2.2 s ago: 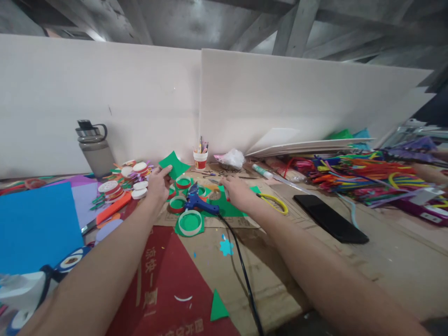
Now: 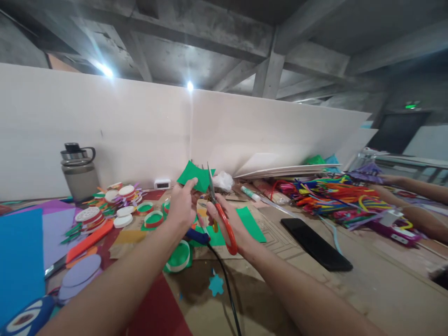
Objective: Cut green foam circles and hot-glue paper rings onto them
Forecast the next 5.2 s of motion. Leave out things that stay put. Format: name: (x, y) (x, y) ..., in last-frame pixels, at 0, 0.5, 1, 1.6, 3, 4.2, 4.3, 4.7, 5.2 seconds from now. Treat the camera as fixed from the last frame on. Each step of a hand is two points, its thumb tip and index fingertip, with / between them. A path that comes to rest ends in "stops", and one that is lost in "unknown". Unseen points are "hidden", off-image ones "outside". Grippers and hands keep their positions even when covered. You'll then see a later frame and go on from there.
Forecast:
left hand: (199, 177)/(193, 178) (198, 178)/(191, 182) (197, 180)/(189, 183) (204, 179)/(197, 183) (207, 181)/(199, 178) (204, 178)/(202, 180) (204, 177)/(202, 182) (208, 180)/(206, 180) (208, 180)/(204, 182)
right hand: (206, 203)/(205, 204) (205, 205)/(210, 213) (205, 205)/(210, 214) (205, 205)/(206, 207) (208, 205)/(212, 210) (208, 206)/(209, 210) (209, 206)/(208, 210) (208, 207)/(209, 207) (209, 207)/(213, 213)

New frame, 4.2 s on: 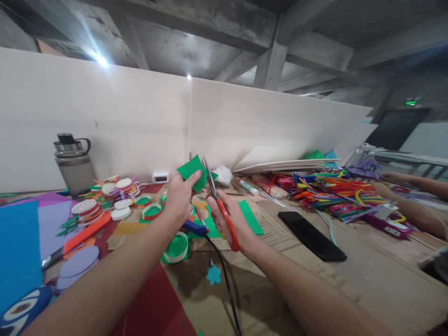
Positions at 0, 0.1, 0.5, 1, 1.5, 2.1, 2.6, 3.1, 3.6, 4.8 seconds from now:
left hand: (203, 169)/(200, 173) (203, 169)/(200, 174) (206, 172)/(205, 173) (206, 172)/(203, 174) (206, 172)/(201, 174) (206, 172)/(202, 174) (210, 175)/(205, 178) (209, 176)/(205, 178) (209, 176)/(204, 176) (211, 179)/(206, 179)

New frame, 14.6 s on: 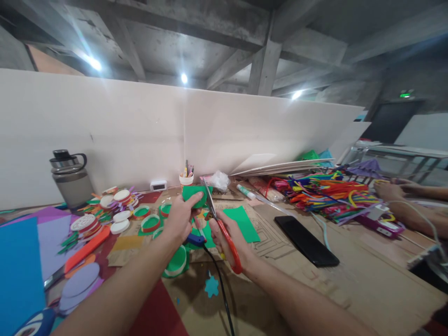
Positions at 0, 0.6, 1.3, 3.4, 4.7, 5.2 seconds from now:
green foam piece: (195, 196) (213, 185) (212, 189) (221, 204) hidden hidden
red and yellow scissors: (218, 222) (242, 221) (247, 221) (250, 226) (246, 248) (246, 248)
blue hot glue gun: (194, 239) (194, 239) (194, 239) (194, 239) (183, 244) (189, 225)
green foam with white paper ring: hidden hidden (188, 220) (188, 220) (188, 220) (178, 212)
left hand: (204, 192)/(199, 196) (214, 202)/(212, 209) (249, 296)/(245, 299) (188, 225)/(168, 232) (183, 207)/(174, 214) (174, 208)/(167, 219)
right hand: (207, 220)/(209, 225) (222, 207)/(222, 216) (221, 210)/(218, 217) (230, 210)/(230, 220) (200, 245)/(197, 227) (201, 229)/(199, 226)

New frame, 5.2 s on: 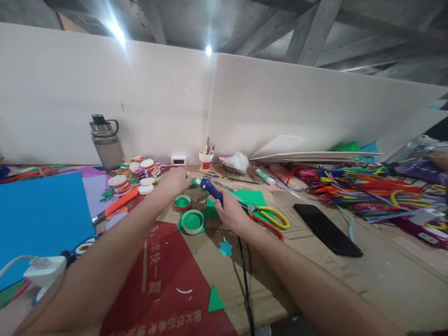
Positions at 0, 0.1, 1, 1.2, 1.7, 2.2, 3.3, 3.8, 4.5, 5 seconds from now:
red and yellow scissors: (263, 215) (263, 215) (263, 215) (263, 215) (263, 215) (263, 215) (264, 207) (263, 194) (290, 185) (284, 182)
blue hot glue gun: (211, 189) (214, 186) (239, 169) (248, 169) (280, 173) hidden (269, 187) stops
green foam with white paper ring: (195, 182) (199, 184) (206, 177) (206, 177) (201, 185) (201, 187) (206, 191) (218, 175) (221, 167) (220, 165)
left hand: (194, 177)/(186, 186) (194, 176)/(188, 187) (200, 174)/(200, 175) (200, 175)/(200, 177) (198, 183)/(194, 179) (196, 184)/(193, 185) (213, 185)/(212, 188) (220, 177)/(220, 177) (229, 166)/(224, 165) (235, 164)/(227, 165)
right hand: (218, 199)/(215, 196) (220, 195)/(217, 194) (233, 181)/(234, 186) (243, 175)/(242, 182) (274, 178)/(274, 182) unknown

